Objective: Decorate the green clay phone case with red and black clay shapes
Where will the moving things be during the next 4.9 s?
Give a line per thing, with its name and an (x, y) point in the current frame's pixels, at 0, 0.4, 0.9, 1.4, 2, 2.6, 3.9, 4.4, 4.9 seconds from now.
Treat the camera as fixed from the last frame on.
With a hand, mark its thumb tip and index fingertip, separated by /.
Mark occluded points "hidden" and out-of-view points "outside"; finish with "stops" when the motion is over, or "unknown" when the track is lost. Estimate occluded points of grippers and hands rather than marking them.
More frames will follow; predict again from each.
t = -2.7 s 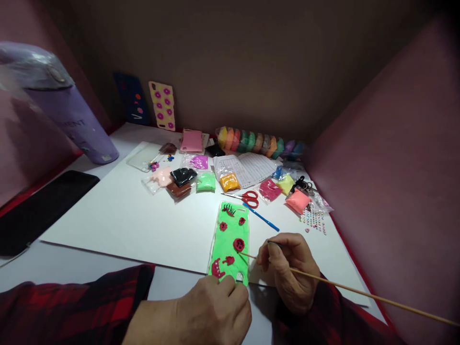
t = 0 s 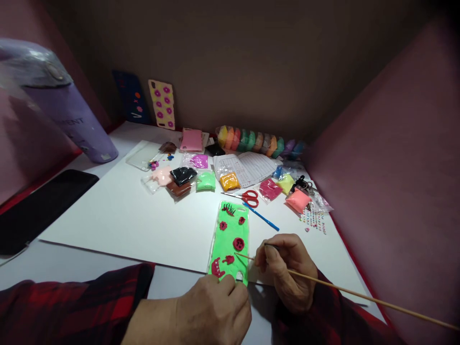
long wooden skewer: (343, 289) (344, 292) (342, 291) (347, 291) (343, 290) (342, 292) (354, 300) (359, 328) (354, 331)
left hand: (242, 305)/(238, 318) (242, 305)/(237, 319) (241, 304)/(239, 317) (231, 245)/(231, 252) (231, 247)/(232, 254) (229, 248)/(231, 254) (241, 231)/(240, 229) (234, 221)/(224, 238) (230, 228)/(221, 241)
right hand: (269, 248)/(267, 247) (272, 249)/(269, 248) (269, 250)/(266, 247) (271, 249)/(268, 249) (267, 250)/(266, 248) (269, 251)/(267, 248) (277, 250)/(274, 249) (286, 264)/(284, 259) (287, 269)/(287, 267)

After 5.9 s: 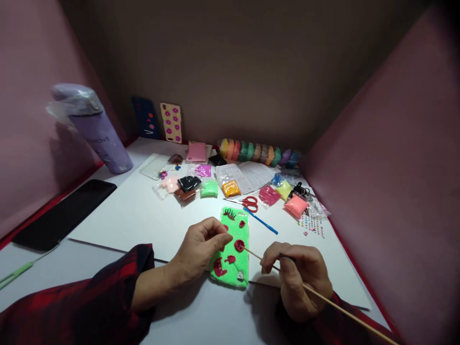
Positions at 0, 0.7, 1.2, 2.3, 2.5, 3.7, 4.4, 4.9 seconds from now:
long wooden skewer: (321, 297) (297, 302) (300, 303) (293, 304) (293, 305) (293, 300) (297, 296) (298, 295)
left hand: (234, 233)/(223, 240) (228, 224)/(220, 241) (233, 231)/(226, 248) (236, 236)/(229, 256) (235, 236)/(229, 255) (222, 220)/(222, 234) (219, 219)/(217, 233) (220, 220)/(219, 232)
right hand: (285, 258)/(283, 252) (279, 279)/(275, 269) (285, 282)/(279, 274) (279, 286)/(274, 277) (280, 289)/(275, 279) (280, 283)/(274, 274) (271, 273)/(267, 266) (270, 272)/(266, 266)

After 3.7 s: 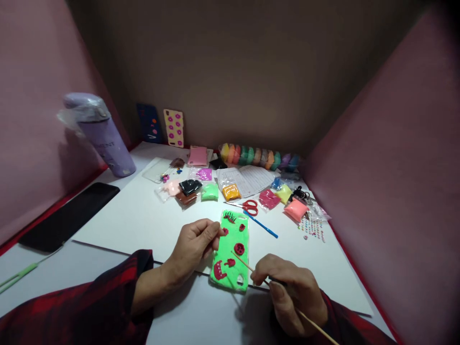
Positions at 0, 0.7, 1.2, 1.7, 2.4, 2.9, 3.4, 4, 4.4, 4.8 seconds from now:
long wooden skewer: (290, 302) (296, 299) (297, 298) (300, 303) stops
right hand: (278, 286)/(272, 276) (270, 276)/(266, 269) (270, 275)/(265, 269) (267, 277)/(263, 270) (264, 275)/(259, 267) stops

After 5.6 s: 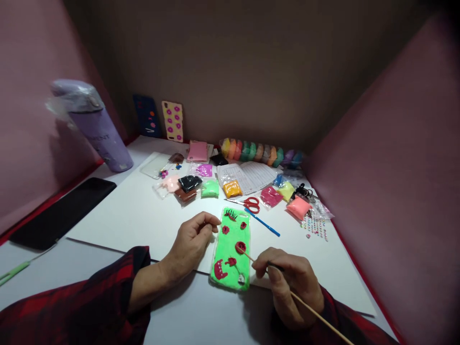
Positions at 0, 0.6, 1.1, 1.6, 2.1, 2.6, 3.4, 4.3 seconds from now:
long wooden skewer: (300, 301) (287, 291) (283, 284) (280, 277) (274, 270) (284, 253) (275, 254) (275, 255)
left hand: (215, 226)/(219, 225) (217, 224)/(219, 223) (217, 231)/(224, 235) (218, 228)/(222, 233) (226, 239)/(234, 240) (219, 220)/(219, 229) (216, 218)/(217, 225) (217, 218)/(217, 225)
right hand: (273, 269)/(270, 264) (271, 269)/(269, 261) (267, 263)/(265, 257) (268, 261)/(264, 255) (271, 263)/(267, 256) (262, 232)/(257, 232) (251, 235)/(247, 234) (249, 235)/(245, 233)

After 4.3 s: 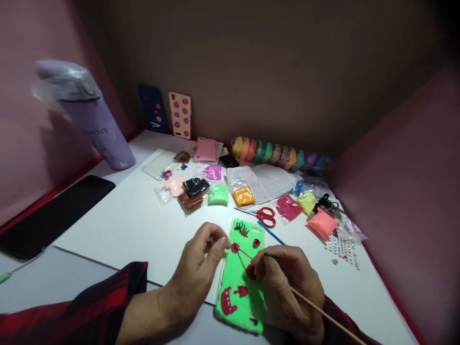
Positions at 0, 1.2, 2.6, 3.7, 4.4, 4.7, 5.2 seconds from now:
left hand: (227, 237)/(226, 245) (228, 240)/(227, 249) (230, 241)/(229, 253) stops

